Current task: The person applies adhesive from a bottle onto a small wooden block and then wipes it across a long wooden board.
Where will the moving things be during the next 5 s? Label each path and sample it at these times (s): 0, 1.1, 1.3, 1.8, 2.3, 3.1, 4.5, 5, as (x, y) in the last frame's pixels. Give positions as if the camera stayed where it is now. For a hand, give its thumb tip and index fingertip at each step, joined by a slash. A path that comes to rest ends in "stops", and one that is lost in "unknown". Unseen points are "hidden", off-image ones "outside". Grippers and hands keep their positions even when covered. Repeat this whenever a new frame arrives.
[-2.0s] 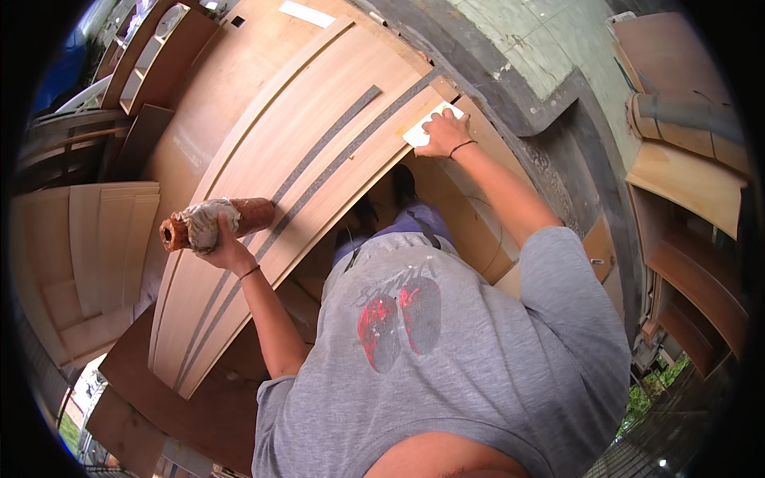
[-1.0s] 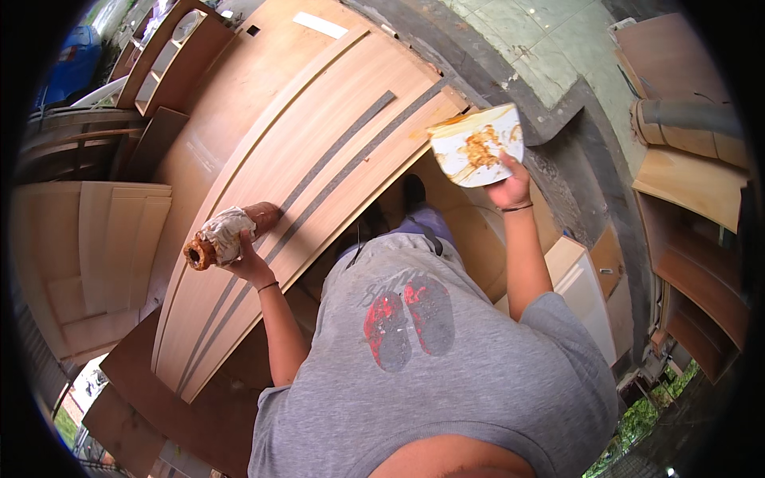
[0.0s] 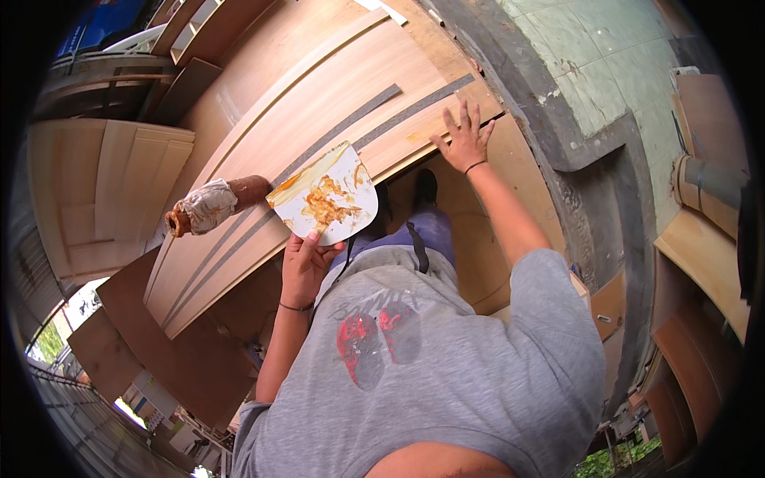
glue bottle wrapped in white rag: (215, 204) (215, 204) (205, 200) (238, 157) (471, 16) outside (248, 111) (230, 155)
white glue-stained spreader: (325, 195) (459, 180) (538, 161) (654, 117) outside outside outside (149, 4)
left hand: (311, 232)/(320, 218) (270, 212)/(243, 221) (225, 194)/(191, 221) (259, 141)/(218, 161) (493, 44)/(434, 38) outside/(324, 31) (262, 123)/(282, 161) (248, 155)/(276, 189)

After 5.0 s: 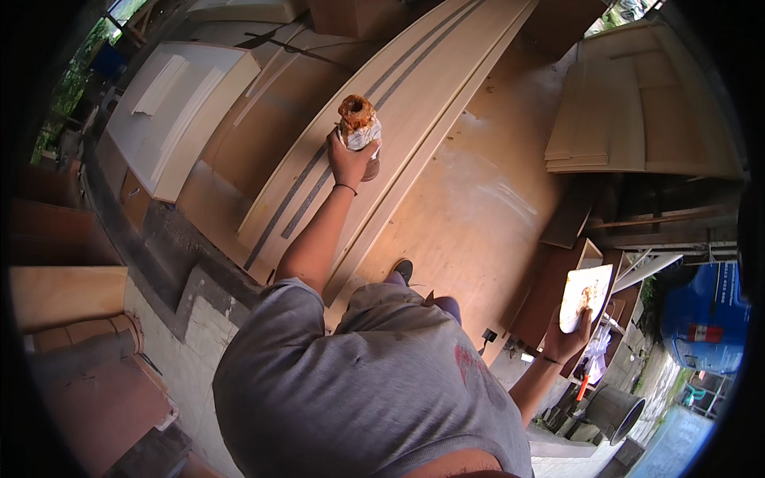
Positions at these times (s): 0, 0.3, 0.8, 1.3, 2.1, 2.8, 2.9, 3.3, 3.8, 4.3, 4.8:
white glue-stained spreader: (586, 296) (586, 230) (583, 170) (568, 161) (521, 109) (476, 48) (476, 52) (440, 107) (452, 113) (520, 115) (561, 133)
shorter dark grey edging strip: (385, 99) (385, 99) (391, 88) (413, 79) (419, 25) (478, 71) (466, 83) (464, 87) (453, 85) (434, 116) (488, 30)
left hand: (380, 143)/(345, 128) (374, 162)/(335, 147) (312, 210)/(302, 201) (317, 211)/(308, 209) (301, 94)/(289, 93) (358, 227)/(346, 216) (351, 253)/(340, 247) (299, 309)/(292, 306) (295, 304)/(292, 303) (306, 303)/(281, 294) (357, 170)/(300, 156)
right hand: (589, 314)/(589, 297) (597, 248)/(593, 232) (594, 180)/(586, 169) (579, 171)/(571, 160) (538, 117)/(522, 105) (489, 51)/(473, 45) (488, 55)/(475, 49) (451, 103)/(441, 99) (465, 111)/(456, 105) (528, 122)/(522, 113) (573, 144)/(566, 133)

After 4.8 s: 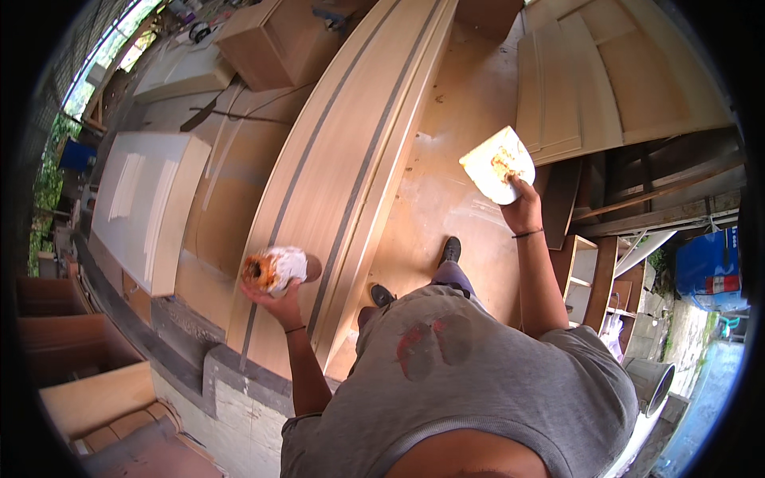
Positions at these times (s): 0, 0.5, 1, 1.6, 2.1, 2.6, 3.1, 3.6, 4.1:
glue bottle wrapped in white rag: (281, 269) (284, 251) (361, 75) outside outside outside outside outside (498, 2)
white glue-stained spreader: (498, 165) (550, 158) (529, 91) (513, 44) (517, 27) (513, 28) (515, 24) outside outside
left hand: (293, 276)/(240, 281) (265, 246)/(232, 266) (322, 89)/(298, 90) (471, 17)/(458, 7) (486, 2)/outside (489, 4)/outside (488, 3)/outside (501, 12)/outside (503, 11)/(482, 1)
right hand: (513, 178)/(506, 160) (564, 167)/(554, 155) (547, 96)/(532, 90) (526, 46)/(514, 43) (524, 28)/(512, 24) (520, 31)/(508, 26) (522, 26)/(510, 21) (538, 4)/outside outside

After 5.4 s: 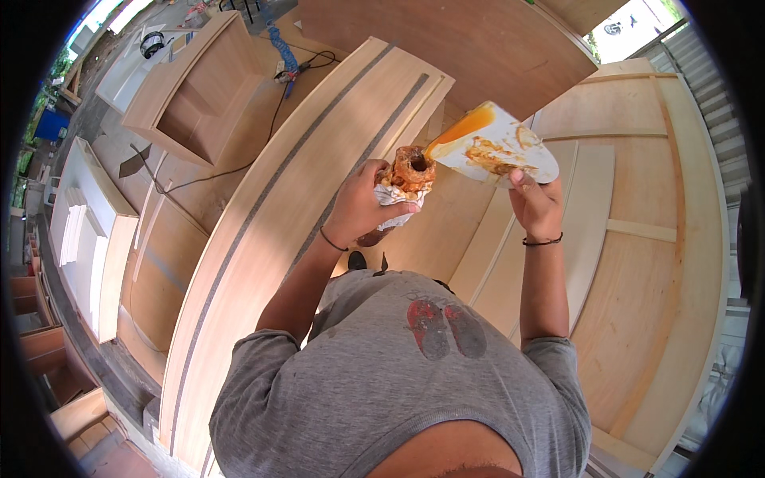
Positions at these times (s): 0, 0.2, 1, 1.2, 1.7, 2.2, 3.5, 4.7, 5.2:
glue bottle wrapped in white rag: (400, 191) (400, 190) (380, 180) (381, 176) (381, 175) hidden (379, 180) (286, 154) (277, 157)
white glue-stained spreader: (491, 146) (489, 148) (464, 145) (463, 143) (467, 138) (468, 136) (463, 149) (514, 139) (536, 165)
left hand: (416, 209)/(385, 164) (415, 208)/(384, 164) (404, 200)/(373, 158) stops
right hand: (512, 172)/(506, 141) (513, 174)/(507, 141) (482, 162)/(473, 142) (481, 162)/(471, 142) (487, 157)/(477, 137) (490, 154)/(479, 135) (485, 164)/(473, 145) (542, 165)/(526, 136) (581, 200)/(553, 151)

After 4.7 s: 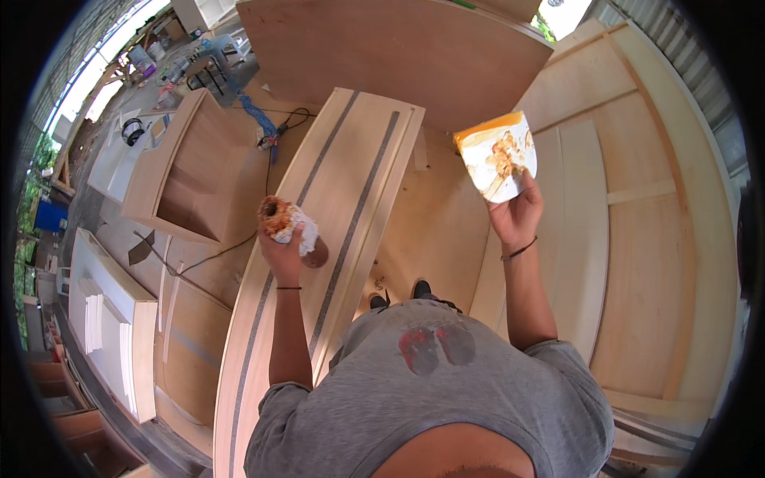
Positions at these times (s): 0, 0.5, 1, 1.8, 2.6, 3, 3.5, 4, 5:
glue bottle wrapped in white rag: (293, 231) (279, 243) (258, 385) stops
white glue-stained spreader: (497, 155) (524, 173) (535, 179) (526, 188) (528, 185) (525, 184) (507, 188) (456, 205) (459, 194)
shorter dark grey edging strip: (343, 249) (343, 249) (343, 249) (392, 242) (422, 250) (472, 242) (504, 223) (482, 186) (471, 183)
left hand: (302, 224)/(269, 216) (288, 239)/(248, 240) (316, 312)/(293, 327) (347, 260)/(340, 256) (406, 243)/(398, 236) (428, 243)/(420, 237) (438, 247)/(432, 242) (427, 246)/(421, 243) (434, 230)/(430, 225)
right hand: (529, 173)/(508, 148) (575, 192)/(537, 154) (570, 185)/(542, 161) (559, 187)/(527, 168) (559, 173)/(524, 166) (555, 170)/(519, 166) (524, 189)/(495, 181) (459, 234)/(451, 207) (463, 221)/(453, 198)

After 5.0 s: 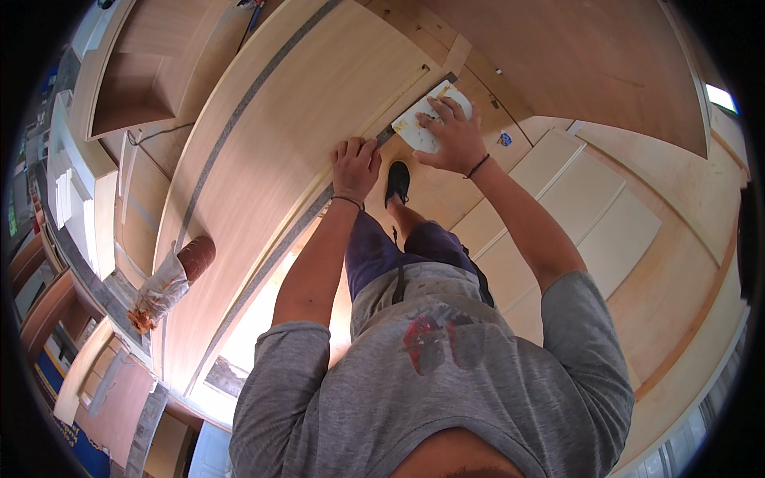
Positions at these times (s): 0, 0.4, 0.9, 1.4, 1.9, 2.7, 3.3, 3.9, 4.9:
white glue-stained spreader: (430, 117) (433, 114) (436, 109) (439, 105) (439, 99) (424, 110) (441, 132) (397, 141) (395, 137)
shorter dark grey edging strip: (301, 223) (300, 222) (300, 221) (301, 220) (303, 217) (300, 218) (299, 218) (284, 238) (284, 238)
left hand: (377, 151)/(375, 143) (376, 150)/(373, 143) (375, 150)/(372, 142) (374, 150)/(372, 142) (374, 150)/(371, 141) (374, 148)/(371, 139) (375, 150)/(368, 137) (351, 174)/(344, 163) (351, 173)/(345, 163)
right hand: (420, 156)/(420, 119) (425, 153)/(424, 116) (428, 147)/(427, 111) (431, 142)/(429, 106) (432, 137)/(430, 102) (417, 149)/(415, 112) (432, 170)/(435, 132) (387, 180)/(385, 143) (389, 176)/(386, 138)

